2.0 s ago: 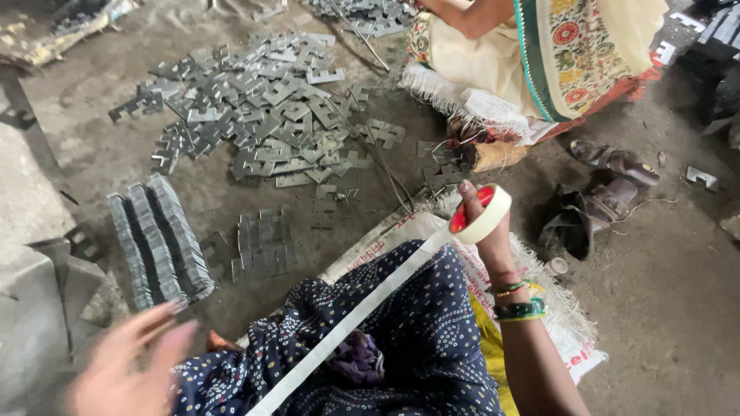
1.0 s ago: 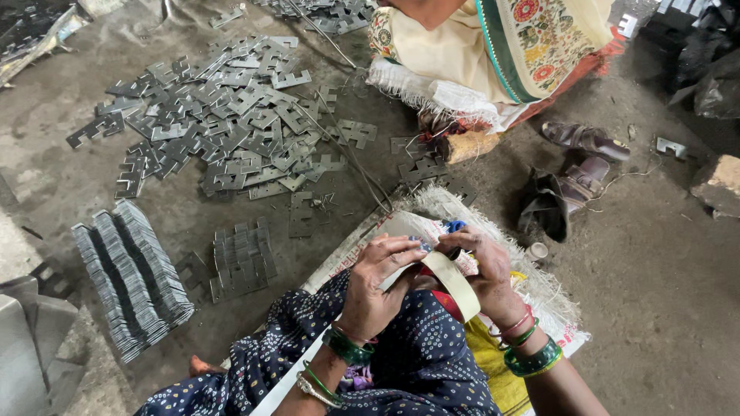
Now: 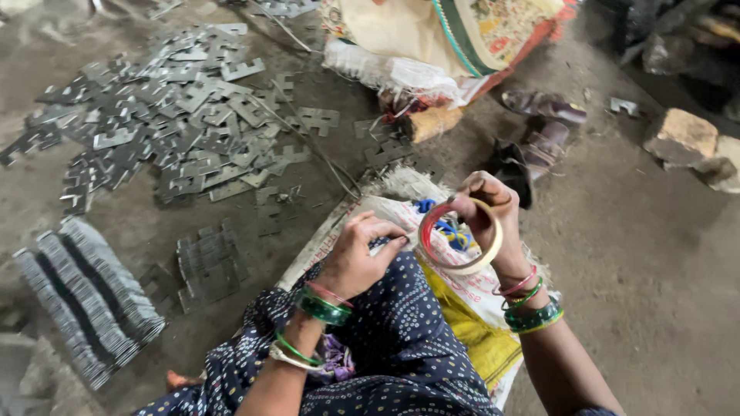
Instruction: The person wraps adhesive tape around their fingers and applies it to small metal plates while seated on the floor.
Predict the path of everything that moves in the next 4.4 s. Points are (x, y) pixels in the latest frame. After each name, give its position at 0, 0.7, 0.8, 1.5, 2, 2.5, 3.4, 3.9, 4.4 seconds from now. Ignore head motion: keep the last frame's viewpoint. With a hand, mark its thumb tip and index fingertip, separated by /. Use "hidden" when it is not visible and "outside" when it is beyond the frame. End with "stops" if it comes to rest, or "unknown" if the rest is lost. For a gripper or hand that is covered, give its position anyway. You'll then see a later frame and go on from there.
tape roll with red core: (460, 236) (519, 248) (515, 254) hidden hidden hidden hidden hidden hidden
long white tape strip: (376, 250) (295, 276) (296, 280) (328, 290) (330, 273) (292, 408) (276, 396) (272, 377) (289, 359)
left hand: (404, 240)/(405, 238) (300, 209)/(311, 200) (295, 210)/(305, 203) (334, 205)/(344, 204) (337, 197)/(338, 152) (260, 320)/(242, 270) (213, 241)/(218, 216) (217, 253)/(214, 230) (270, 269)/(211, 211)
right hand: (448, 199)/(461, 200) (519, 248)/(537, 237) (513, 254)/(527, 238) (503, 282)/(483, 250) (504, 190)/(487, 171) (278, 239)/(257, 177) (249, 253)/(228, 257) (260, 250)/(245, 247) (299, 232)/(277, 211)

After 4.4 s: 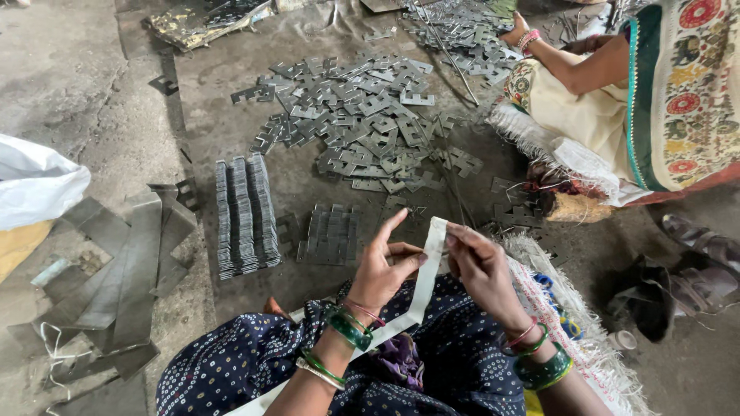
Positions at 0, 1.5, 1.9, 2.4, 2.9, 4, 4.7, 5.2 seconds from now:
long white tape strip: (407, 320) (364, 353) (373, 332) (323, 377) (274, 398) (199, 412) stops
short white tape piece: hidden hidden hidden hidden (553, 251) (464, 273) (428, 301) (436, 307)
left hand: (424, 258)/(405, 208) (439, 300)/(449, 301) (430, 310)/(434, 309) (409, 292)/(409, 299) (417, 307)/(417, 306) (458, 306)/(452, 252) (414, 325)/(431, 292) (433, 337)/(437, 328)
right hand: (451, 245)/(442, 226) (527, 316)/(516, 294) (545, 256)/(545, 241) (531, 266)/(533, 258) (570, 253)/(567, 244) (479, 281)/(480, 263) (459, 315)/(434, 312) (515, 304)/(467, 288)

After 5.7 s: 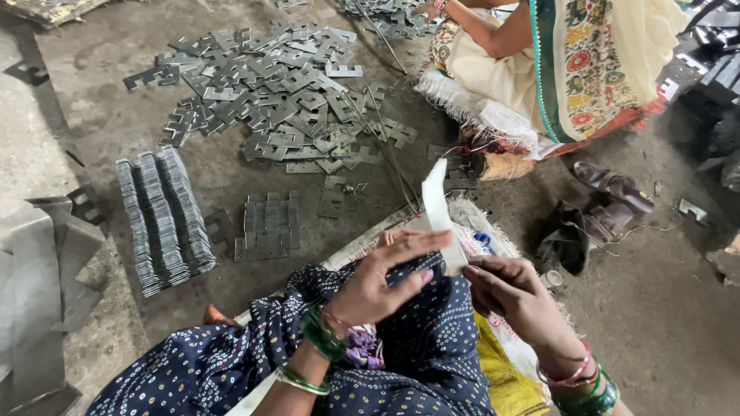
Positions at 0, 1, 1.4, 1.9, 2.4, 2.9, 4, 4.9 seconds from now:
short white tape piece: (441, 220) (450, 226) (447, 233) (459, 245) (466, 271) (469, 262) (481, 259) (491, 274)
left hand: (432, 280)/(441, 254) (434, 255)/(449, 240) (452, 268)/(432, 257) (453, 280)/(449, 273) (455, 260)/(484, 231) (462, 267)/(468, 246) (477, 288)/(486, 277) (493, 286)/(491, 259)
right hand: (474, 273)/(459, 279) (464, 263)/(467, 269) (472, 258)/(459, 270) (482, 271)/(476, 293) (491, 271)/(489, 287) (491, 273)/(467, 268) (506, 270)/(486, 266) (508, 294)/(481, 288)

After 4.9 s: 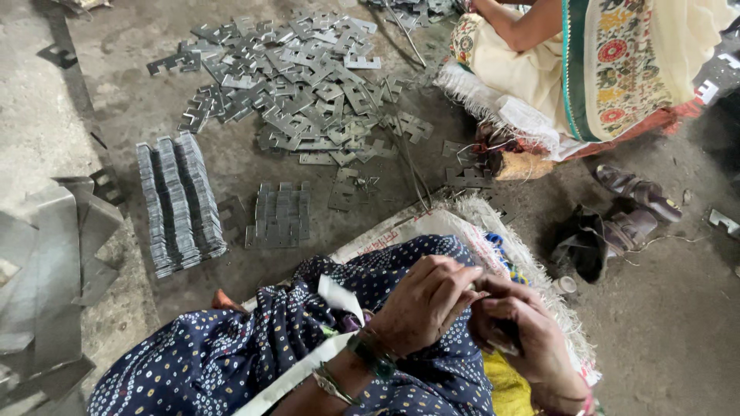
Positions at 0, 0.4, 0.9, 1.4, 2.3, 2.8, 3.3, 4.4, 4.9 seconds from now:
long white tape strip: (295, 374) (295, 374) (295, 374) (295, 374) (360, 325) (357, 327) (367, 319) (350, 303) (347, 325)
short white tape piece: (476, 283) (441, 271) (450, 242) (485, 199) (440, 233) (459, 231) (466, 237) (514, 202) (296, 318)
left hand: (476, 296)/(476, 268) (428, 243)/(445, 271) (428, 216)/(459, 236) (398, 179)/(427, 156) (413, 259)/(415, 268) (394, 308)/(397, 306) (381, 313)/(381, 312) (281, 352)/(288, 341) (281, 367)/(293, 354)
right hand: (493, 305)/(466, 296) (444, 315)/(434, 275) (488, 298)/(448, 239) (444, 269)/(470, 204) (454, 278)/(440, 235) (470, 269)/(454, 235) (475, 264)/(463, 248) (498, 221)/(504, 204) (308, 353)/(299, 331)

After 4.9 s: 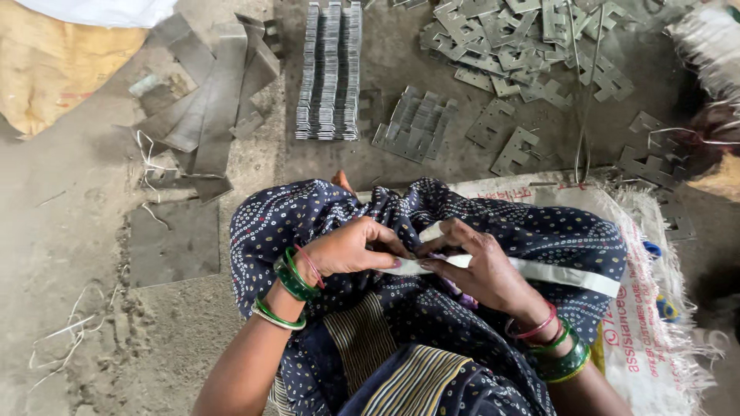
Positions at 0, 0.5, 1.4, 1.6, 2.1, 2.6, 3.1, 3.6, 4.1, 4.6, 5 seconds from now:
long white tape strip: (491, 263) (518, 272) (521, 236) (525, 237) (531, 232) (536, 238) (539, 234) (543, 238) (547, 239) (554, 248) (552, 252)
short white tape piece: (431, 232) (449, 242) (487, 244) (481, 245) (497, 242) (499, 236) (496, 239) (500, 238) (501, 241) (539, 234) (584, 244)
left hand: (398, 266)/(409, 261) (409, 249)/(417, 258) (422, 244)/(429, 239) (425, 253)/(432, 239) (440, 245)/(441, 230) (437, 242)/(439, 230) (445, 249)/(448, 234) (444, 247)/(449, 233) (449, 251)/(456, 236) (421, 245)/(429, 230) (384, 235)/(394, 227)
right hand: (429, 268)/(430, 245) (432, 265)/(448, 244) (447, 261)/(478, 246) (443, 261)/(471, 249) (454, 253)/(486, 238) (466, 248)/(487, 239) (455, 251)/(491, 238) (461, 255)/(496, 245) (468, 256)/(491, 239) (511, 249)/(527, 238) (559, 256)/(573, 242)

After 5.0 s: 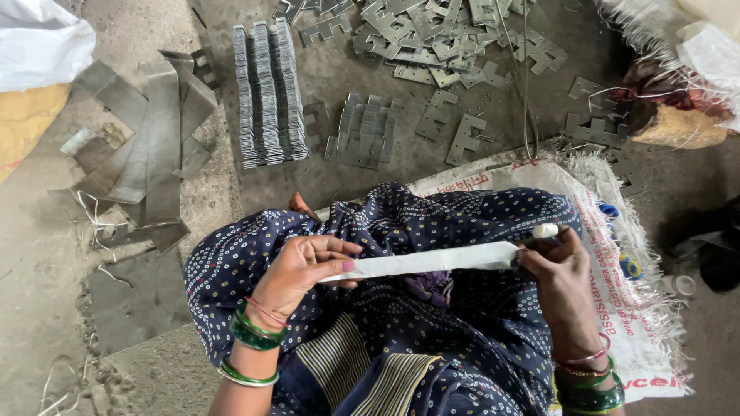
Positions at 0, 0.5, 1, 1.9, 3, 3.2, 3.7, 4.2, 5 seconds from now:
long white tape strip: (509, 253) (521, 251) (420, 387) stops
short white tape piece: (545, 231) (610, 231) (467, 224) (315, 272) (396, 237) (416, 231) (467, 213) (445, 204) (460, 213)
short white tape piece: (410, 263) (341, 249) (293, 234) (242, 250) (351, 289) (366, 260) (363, 249) (390, 275) (406, 258)
left hand: (349, 263)/(358, 251) (301, 250)/(310, 239) (260, 240)/(269, 224) (218, 256)/(229, 237) (309, 298)/(317, 249) (314, 255)/(317, 224) (346, 228)/(342, 204) (406, 305)/(407, 267) (401, 246)/(413, 231)
right hand: (523, 247)/(535, 230) (581, 264)/(581, 245) (446, 267)/(469, 234) (346, 311)/(314, 268) (397, 293)/(391, 249) (409, 279)/(416, 253) (443, 266)/(452, 217) (435, 252)/(436, 202) (423, 258)/(464, 201)

